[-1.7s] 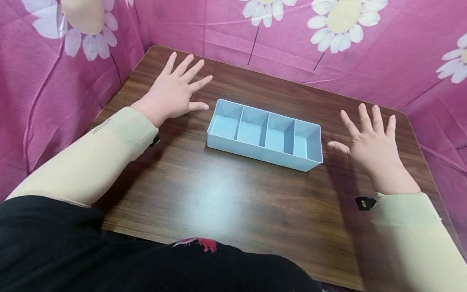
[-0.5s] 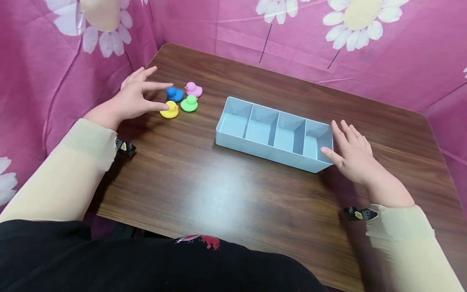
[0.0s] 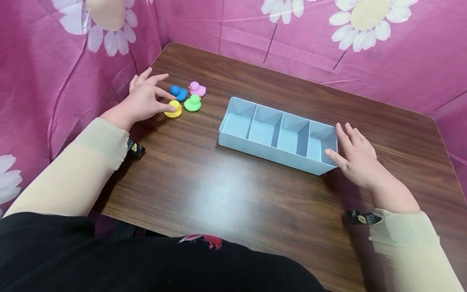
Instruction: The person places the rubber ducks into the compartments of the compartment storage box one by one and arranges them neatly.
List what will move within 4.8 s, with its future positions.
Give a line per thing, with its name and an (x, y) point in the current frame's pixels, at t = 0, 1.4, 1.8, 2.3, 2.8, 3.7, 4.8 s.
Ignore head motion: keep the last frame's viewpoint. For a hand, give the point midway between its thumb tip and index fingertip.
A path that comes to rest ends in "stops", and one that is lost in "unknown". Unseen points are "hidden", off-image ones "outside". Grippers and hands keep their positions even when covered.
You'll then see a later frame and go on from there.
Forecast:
yellow rubber duck: (174, 109) (241, 105) (242, 115) (241, 122) (240, 124) stops
left hand: (177, 102) (246, 99) (249, 111) (248, 117) (248, 121) stops

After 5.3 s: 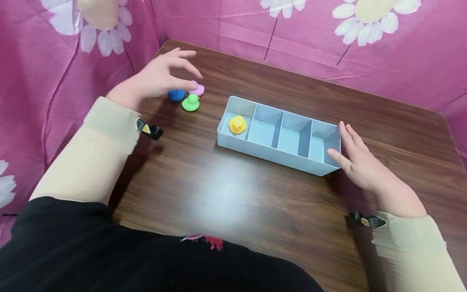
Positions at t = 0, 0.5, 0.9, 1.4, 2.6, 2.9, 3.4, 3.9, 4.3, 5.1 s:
blue rubber duck: (177, 95) (177, 95) (177, 95) (174, 96) (230, 89) (256, 104) (268, 121) (264, 127) (263, 131) (264, 131)
left hand: (202, 81) (173, 85) (174, 88) (174, 90) (232, 83) (261, 100) (275, 117) (273, 124) (273, 128) (274, 120)

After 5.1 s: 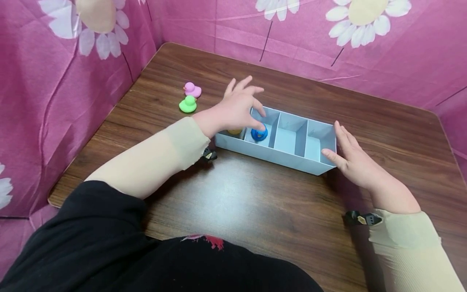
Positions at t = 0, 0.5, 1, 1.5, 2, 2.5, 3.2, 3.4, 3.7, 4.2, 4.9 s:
pink rubber duck: (193, 90) (193, 90) (193, 90) (192, 91) (195, 88) (213, 82) (265, 99) (280, 109) (294, 115) (289, 135) (286, 141)
left hand: (268, 121) (196, 70) (190, 80) (192, 87) (196, 83) (214, 76) (270, 94) (287, 103) (302, 110) (300, 132) (297, 139)

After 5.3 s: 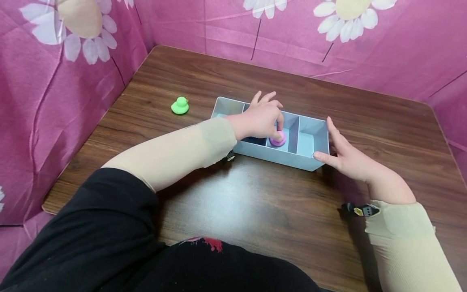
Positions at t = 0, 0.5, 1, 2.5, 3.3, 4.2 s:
green rubber duck: (180, 106) (180, 106) (180, 106) (203, 90) (244, 92) (303, 121)
left hand: (287, 137) (276, 112) (185, 80) (212, 82) (256, 85) (319, 117)

